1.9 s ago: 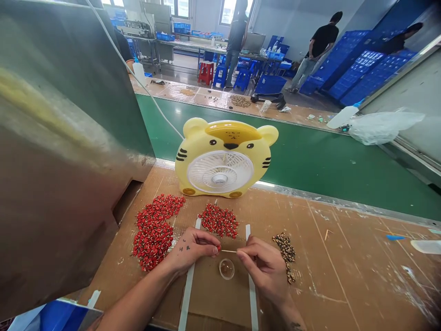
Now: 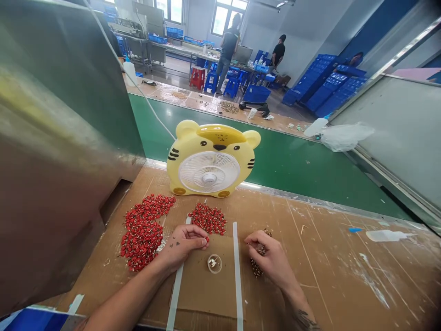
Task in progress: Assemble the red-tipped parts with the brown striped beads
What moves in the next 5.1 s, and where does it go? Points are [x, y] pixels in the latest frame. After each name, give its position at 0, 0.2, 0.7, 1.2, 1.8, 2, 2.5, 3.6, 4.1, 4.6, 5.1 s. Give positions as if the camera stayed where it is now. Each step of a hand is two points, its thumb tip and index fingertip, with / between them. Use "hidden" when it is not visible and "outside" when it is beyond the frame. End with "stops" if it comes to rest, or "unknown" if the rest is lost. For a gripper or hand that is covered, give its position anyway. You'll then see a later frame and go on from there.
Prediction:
small red-tipped part: [207, 240] [206, 241] [209, 241] [208, 241] [209, 244] [208, 244] [191, 215] hidden hidden hidden hidden
brown striped bead: hidden hidden [227, 242] [211, 240] [211, 244] [210, 244] hidden hidden hidden hidden hidden
large pile of red-tipped parts: [143, 230] [143, 230] [143, 230] [143, 230] [143, 230] [143, 230] [143, 230] [146, 224] [153, 215] [153, 220] [153, 220]
left hand: [209, 242]/[207, 239] [207, 241]/[205, 238] [210, 243]/[208, 240] [210, 243]/[210, 243] [208, 247]/[209, 247] [207, 248]/[208, 248] [186, 219]/[190, 220] [157, 256]/[150, 222] [175, 230]/[166, 205] [141, 244]/[143, 239] [148, 253]/[154, 254]
right hand: [253, 245]/[247, 246] [250, 244]/[244, 244] [229, 243]/[227, 243] [213, 242]/[210, 243] [212, 246]/[210, 249] [211, 247]/[208, 249] [227, 235]/[223, 229] [220, 254]/[219, 261] [217, 253]/[215, 251] [221, 262]/[221, 264] [220, 260]/[220, 264]

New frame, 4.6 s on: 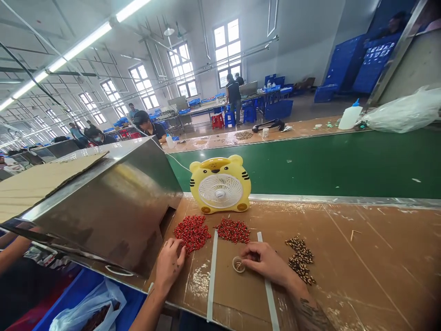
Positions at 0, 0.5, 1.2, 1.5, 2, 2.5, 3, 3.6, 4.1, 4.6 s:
thin wooden glue stick: [239, 264] [239, 262] [239, 263] [240, 265] [241, 265] [241, 263] [246, 252] [244, 245] [240, 265] [240, 265]
small red-tipped part: hidden hidden hidden [221, 247] [231, 240] stops
left hand: [184, 245]/[185, 244] [189, 253]/[194, 257] [187, 263]/[188, 269] [220, 250]/[222, 250] [231, 241]/[231, 239] [233, 242]/[233, 238] stops
right hand: [242, 259]/[244, 263] [239, 256]/[243, 263] [239, 257]/[241, 265] [242, 259]/[246, 266] [243, 258]/[249, 267] [243, 256]/[247, 264] [251, 247]/[251, 252] [249, 241]/[252, 248] [256, 240]/[260, 247] [283, 253]/[275, 254]

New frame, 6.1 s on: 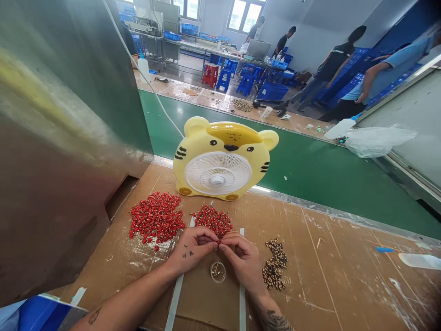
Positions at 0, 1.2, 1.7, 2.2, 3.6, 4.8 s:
left hand: [218, 246]/[219, 244] [216, 243]/[218, 245] [200, 219]/[207, 219] [189, 218]/[199, 218] [213, 243]/[213, 239] [214, 240]/[212, 235]

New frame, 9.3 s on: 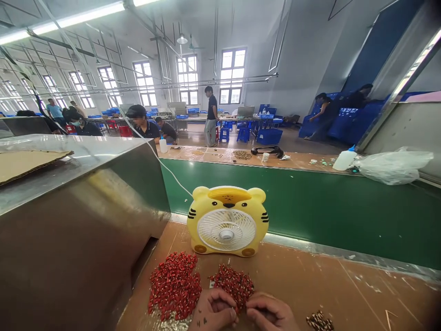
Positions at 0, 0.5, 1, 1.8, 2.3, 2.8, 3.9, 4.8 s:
small red-tipped part: [236, 311] [237, 314] [237, 313] [239, 314] [239, 313] [234, 292] hidden hidden
small red-tipped part: hidden hidden hidden hidden hidden hidden [190, 315] [237, 316]
brown striped bead: hidden [250, 312] [252, 312] [242, 315] [241, 313] hidden hidden hidden
left hand: [236, 312]/[233, 308] [237, 311]/[234, 307] [239, 313]/[236, 309] [243, 320]/[242, 316] [239, 317]/[240, 318] [231, 295]/[234, 295] [189, 315]/[188, 315] [237, 320]/[235, 314]
right hand: [248, 306]/[245, 311] [251, 317]/[246, 311] [253, 318]/[251, 310] [244, 317]/[243, 324] [243, 315]/[241, 318] [250, 301]/[245, 295] outside outside

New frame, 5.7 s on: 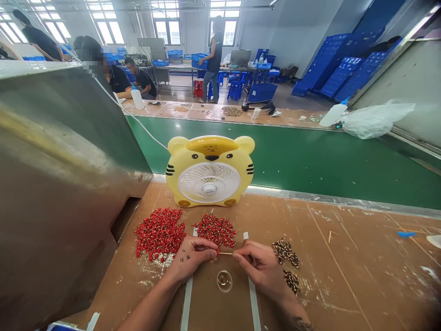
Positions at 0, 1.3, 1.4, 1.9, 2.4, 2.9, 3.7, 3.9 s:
thin wooden glue stick: [226, 254] [224, 280] stops
brown striped bead: hidden hidden hidden hidden hidden [230, 253] [221, 254] [220, 254]
right hand: [237, 253]/[238, 263] [269, 255]/[267, 263] [270, 255]/[267, 262] [277, 256]/[271, 258] [258, 252]/[255, 259] [230, 255]/[231, 255] [219, 254]/[224, 257] [219, 255]/[221, 257]

